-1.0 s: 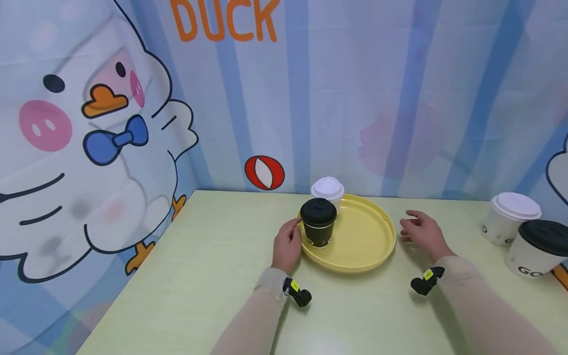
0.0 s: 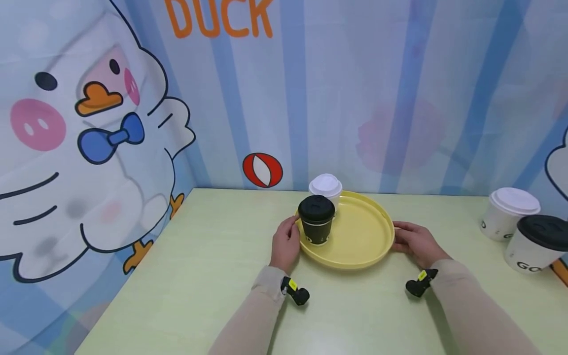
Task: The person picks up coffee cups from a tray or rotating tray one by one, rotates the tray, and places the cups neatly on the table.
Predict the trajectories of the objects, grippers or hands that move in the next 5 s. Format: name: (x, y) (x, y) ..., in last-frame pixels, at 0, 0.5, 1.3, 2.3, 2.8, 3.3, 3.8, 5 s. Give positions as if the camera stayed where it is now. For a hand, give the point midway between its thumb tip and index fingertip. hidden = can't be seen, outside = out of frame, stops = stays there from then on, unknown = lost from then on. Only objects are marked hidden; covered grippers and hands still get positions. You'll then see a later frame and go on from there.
white coffee cup with white lid: (326, 191) (326, 191) (326, 191) (326, 191) (326, 191) (326, 192) (330, 193) (337, 195)
left hand: (296, 215) (289, 211) (325, 178) (382, 239) (379, 245) (377, 248) (372, 251) (358, 256)

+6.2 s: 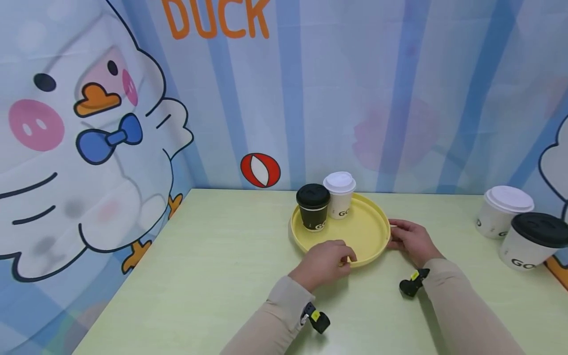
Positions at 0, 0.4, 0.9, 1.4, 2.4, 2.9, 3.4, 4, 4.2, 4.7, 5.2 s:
white coffee cup with white lid: (339, 194) (340, 194) (340, 195) (340, 195) (345, 196) (349, 197) stops
left hand: (346, 258) (345, 257) (369, 242) (375, 244) (368, 250) (361, 253) (356, 255) (310, 221) (294, 212) stops

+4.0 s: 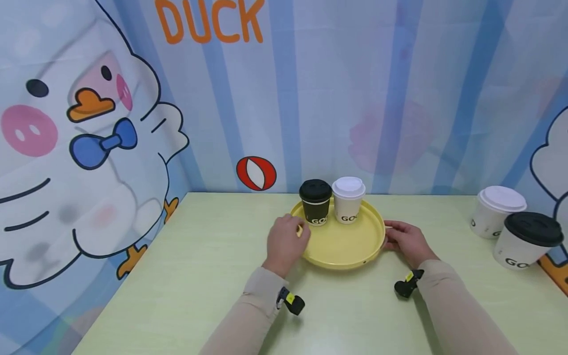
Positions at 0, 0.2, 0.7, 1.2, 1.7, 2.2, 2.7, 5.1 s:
white coffee cup with white lid: (348, 199) (348, 199) (348, 199) (348, 199) (348, 199) (347, 199) (358, 184) hidden
left hand: (306, 224) (290, 214) stops

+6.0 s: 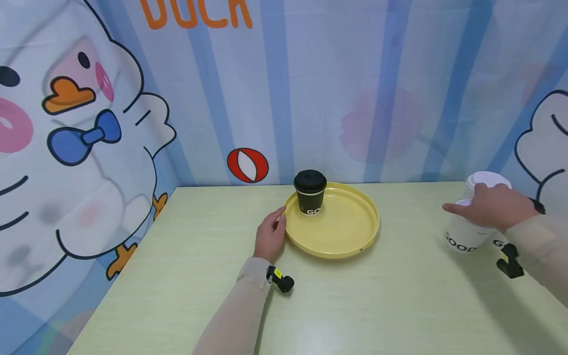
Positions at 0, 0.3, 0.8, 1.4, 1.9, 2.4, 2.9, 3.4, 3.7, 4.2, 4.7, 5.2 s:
right hand: (446, 201) (418, 180) (377, 185) (374, 206) (368, 209) stops

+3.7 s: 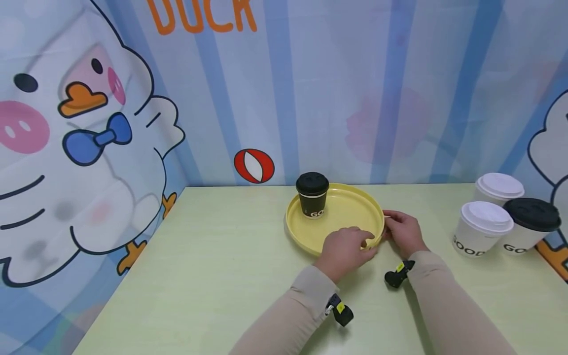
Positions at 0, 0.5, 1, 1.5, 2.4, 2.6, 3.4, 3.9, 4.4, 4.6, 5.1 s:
black coffee cup with black lid: (312, 194) (314, 195) (316, 192) (319, 190) (325, 189) (325, 189) (326, 188) (326, 188) (327, 189) (327, 189) (332, 187)
left hand: (368, 239) (361, 242) (354, 246) (345, 248) (334, 248) (332, 249) (343, 232) (369, 233) (370, 234) (368, 236) (360, 240)

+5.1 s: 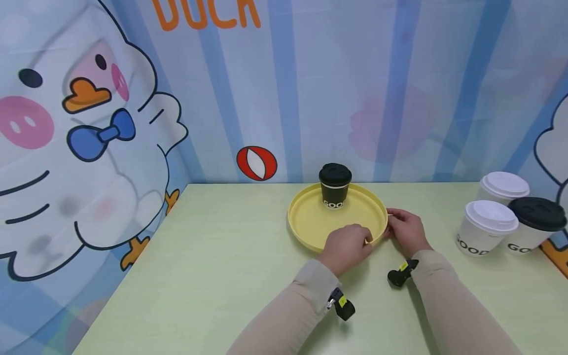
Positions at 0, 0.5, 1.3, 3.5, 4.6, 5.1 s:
black coffee cup with black lid: (335, 185) (339, 185) (344, 186) (345, 187) (349, 179) (430, 149)
left hand: (362, 238) (355, 241) (347, 243) (292, 205) stops

